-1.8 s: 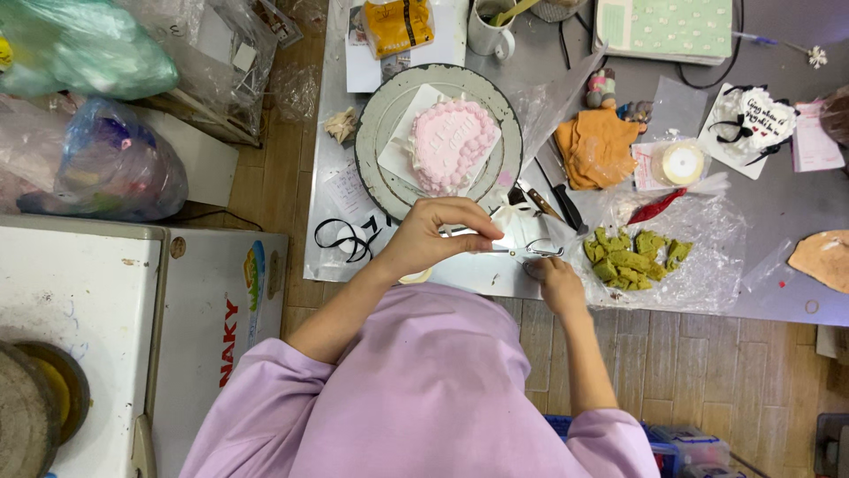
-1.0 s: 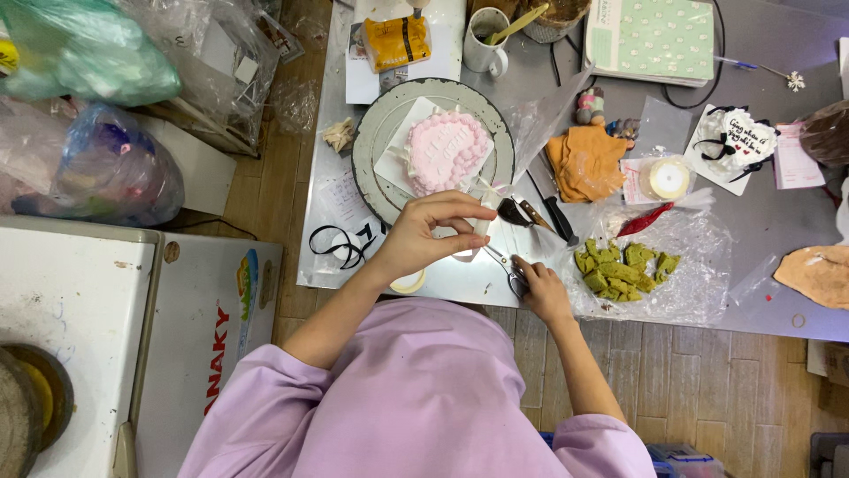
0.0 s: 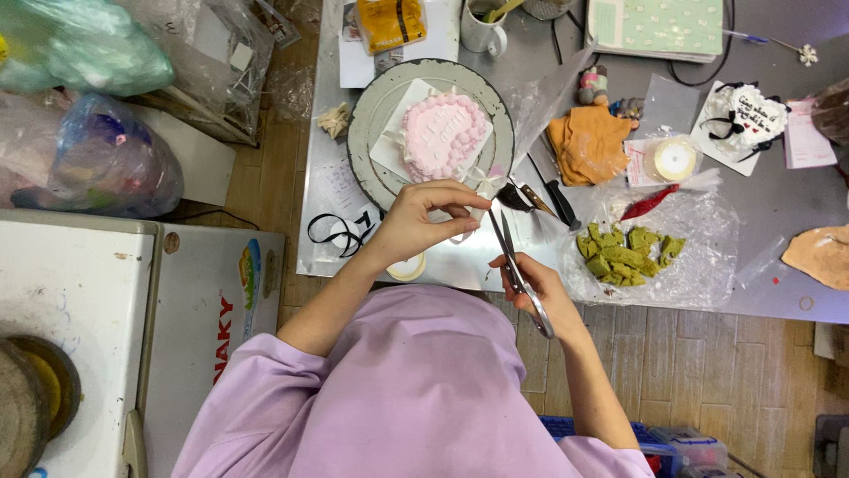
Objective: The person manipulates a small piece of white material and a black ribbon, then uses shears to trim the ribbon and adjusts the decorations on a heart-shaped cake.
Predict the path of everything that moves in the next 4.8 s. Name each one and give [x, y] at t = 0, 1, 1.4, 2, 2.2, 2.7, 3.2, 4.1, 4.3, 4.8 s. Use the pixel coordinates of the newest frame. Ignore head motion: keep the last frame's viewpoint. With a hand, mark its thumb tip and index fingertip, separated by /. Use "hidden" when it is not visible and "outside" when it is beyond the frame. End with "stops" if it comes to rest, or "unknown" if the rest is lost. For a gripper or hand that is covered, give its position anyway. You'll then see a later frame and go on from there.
metal scissors: [519, 275] [499, 277] [490, 271] [484, 269] [490, 272] [519, 258] [524, 244] stops
small white ribbon bow: [487, 190] [493, 191] [487, 187] [497, 194] [495, 191] [468, 245] [471, 215] [495, 194] [480, 178] [461, 183]
left hand: [474, 227]/[486, 204] [471, 249]/[489, 207] [466, 249]/[484, 205] [470, 259]/[492, 213] [467, 260]/[488, 210] [462, 266]/[468, 255] [466, 242]/[465, 231] [429, 240]/[429, 214] [405, 228]/[399, 207] [384, 207]/[371, 182]
right hand: [517, 303]/[492, 266] [502, 313]/[474, 281] [492, 306]/[478, 286] [495, 304]/[470, 275] [495, 315]/[481, 286] [531, 277]/[532, 253] [494, 237]/[481, 227] [505, 199]/[505, 202] [490, 181]/[489, 184] [466, 180]/[467, 180]

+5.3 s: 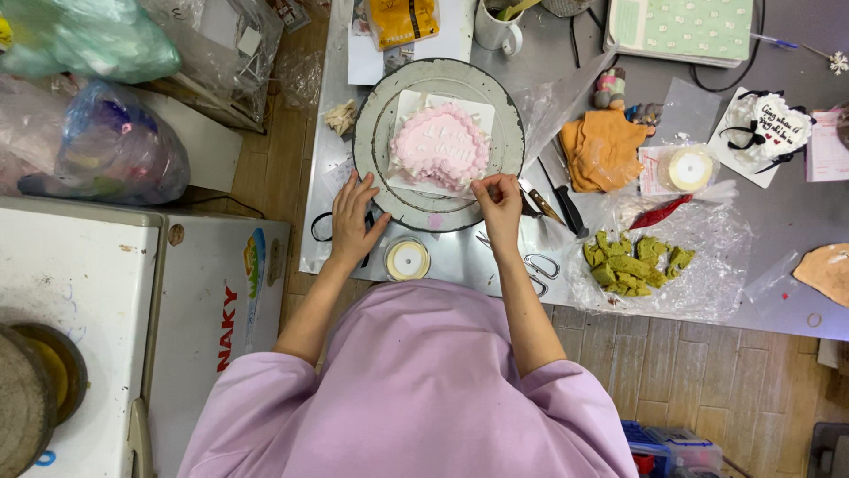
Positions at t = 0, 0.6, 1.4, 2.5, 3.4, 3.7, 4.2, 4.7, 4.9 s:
small white ribbon bow: [468, 186] [476, 193] [472, 183] [470, 186] [469, 182] [385, 103] stops
right hand: [472, 183]/[480, 188] [478, 200]/[489, 191] [480, 181]/[497, 188] [476, 188]/[488, 184] [479, 187]/[482, 179] [513, 202]/[512, 193] [536, 222]/[537, 214] [509, 206]/[521, 195] [465, 205]/[494, 168]

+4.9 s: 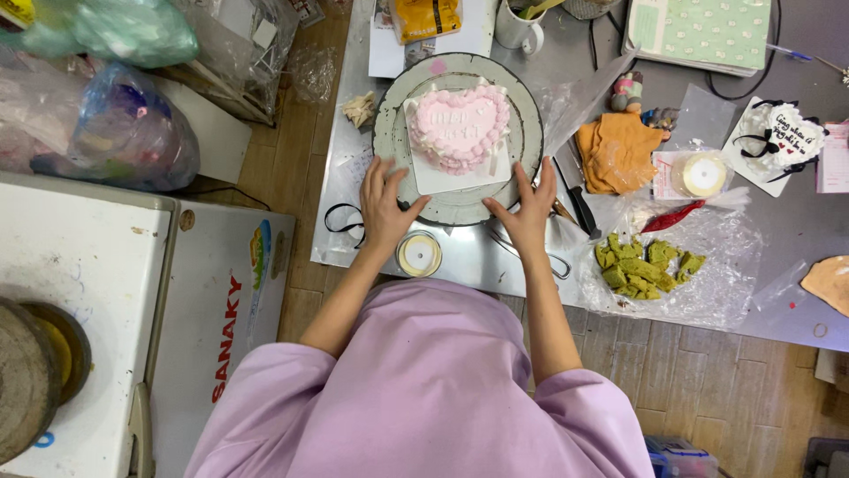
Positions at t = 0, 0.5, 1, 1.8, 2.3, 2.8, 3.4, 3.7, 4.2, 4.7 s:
spool of cream ribbon: [419, 252] [419, 252] [425, 265] [466, 264] [517, 246] [516, 259] [514, 253] [517, 249] [519, 267] [525, 273]
left hand: [426, 198]/[404, 173] [399, 189]/[393, 171] [416, 293]/[439, 241] [473, 294]/[458, 226] [508, 257]/[517, 213] [499, 275]/[524, 223] [510, 266]/[522, 215] [497, 252]/[519, 202] [498, 267]/[531, 219] [530, 284]/[550, 235]
right hand: [485, 202]/[516, 166] [484, 211]/[501, 183] [447, 270]/[448, 261] [477, 274]/[473, 248] [534, 259]/[525, 233] [535, 267]/[526, 240] [535, 260]/[528, 234] [528, 273]/[534, 224] [538, 303]/[546, 247] [537, 282]/[543, 261]

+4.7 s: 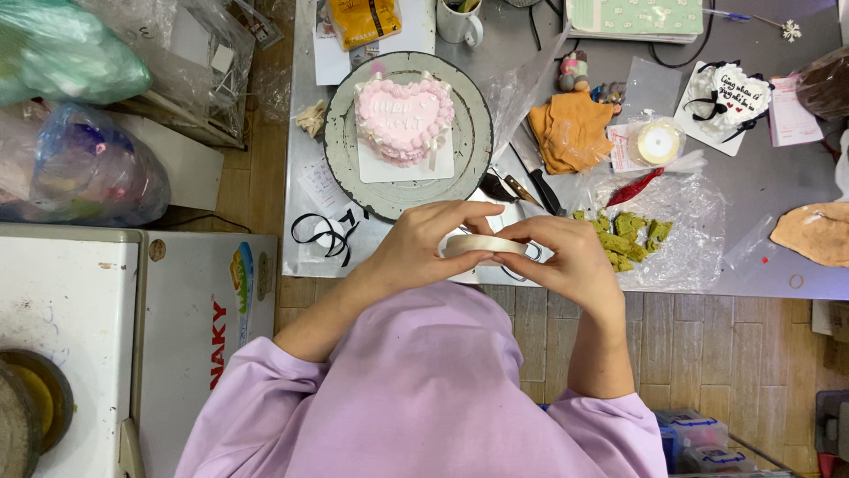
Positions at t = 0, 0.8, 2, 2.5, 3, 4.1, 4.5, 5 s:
spool of cream ribbon: [486, 248] [493, 222] [457, 214] [443, 221] [486, 252] [470, 218] [455, 213] [491, 233]
left hand: [491, 258]/[500, 206] [454, 227]/[446, 186] [424, 218]/[421, 173] [426, 224]/[440, 196] [480, 254]/[494, 234] [445, 212]/[458, 187] [428, 207]/[440, 179] [469, 232]/[489, 206]
right hand: [501, 257]/[503, 235] [527, 244]/[544, 193] [528, 248]/[530, 199] [727, 267]/[716, 239] [503, 276]/[508, 236] [580, 243]/[581, 215] [769, 249]/[785, 246] [624, 228]/[654, 181]

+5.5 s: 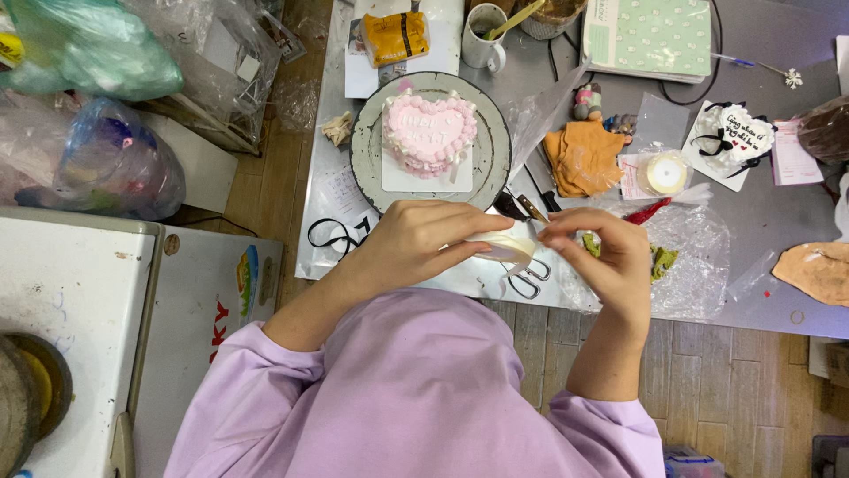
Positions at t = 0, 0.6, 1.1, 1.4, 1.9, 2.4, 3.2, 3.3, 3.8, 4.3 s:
spool of cream ribbon: [504, 243] [508, 235] [513, 236] [512, 239] [526, 249] [525, 257] [519, 241] [517, 235] [505, 241] [507, 245]
left hand: [488, 250]/[506, 219] [483, 240]/[506, 215] [490, 243]/[510, 222] [495, 242]/[513, 223] [488, 259]/[505, 219] [491, 289]/[505, 249] [501, 245]/[507, 192] [489, 238]/[483, 182] [488, 247]/[491, 199] [481, 263]/[482, 206]
right hand: [551, 244]/[554, 229] [540, 241]/[546, 233] [537, 304]/[542, 249] [495, 262]/[530, 216] [546, 260]/[560, 245] [547, 274]/[553, 244] [517, 259]/[563, 184] [522, 256]/[568, 179] [504, 252]/[532, 183] [502, 249]/[532, 177]

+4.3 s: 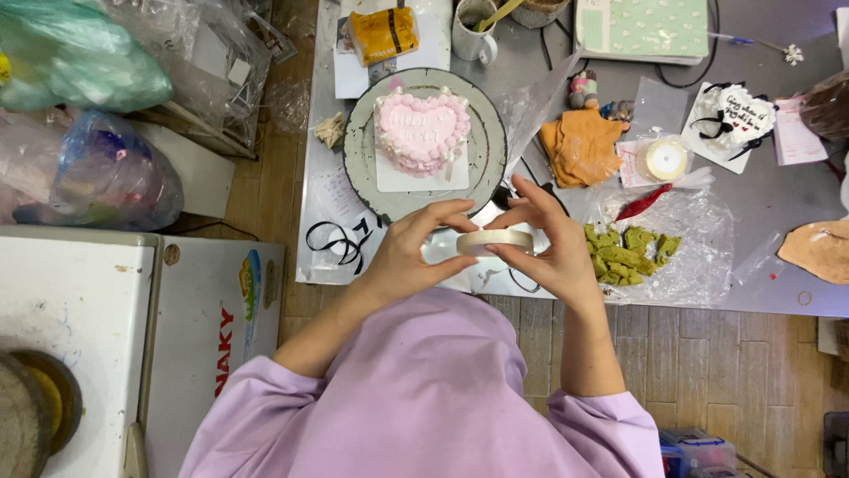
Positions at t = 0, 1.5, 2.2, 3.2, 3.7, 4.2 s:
spool of cream ribbon: [495, 243] [456, 255] [469, 244] [467, 251] [456, 232] [470, 228]
left hand: [470, 262]/[467, 204] [450, 244]/[442, 192] [445, 264]/[462, 233] [451, 267]/[472, 239] [457, 248]/[449, 210] [458, 242]/[464, 213]
right hand: [490, 246]/[516, 173] [477, 252]/[496, 181] [488, 251]/[516, 185] [473, 252]/[508, 173] [479, 243]/[514, 168] [472, 253]/[501, 176]

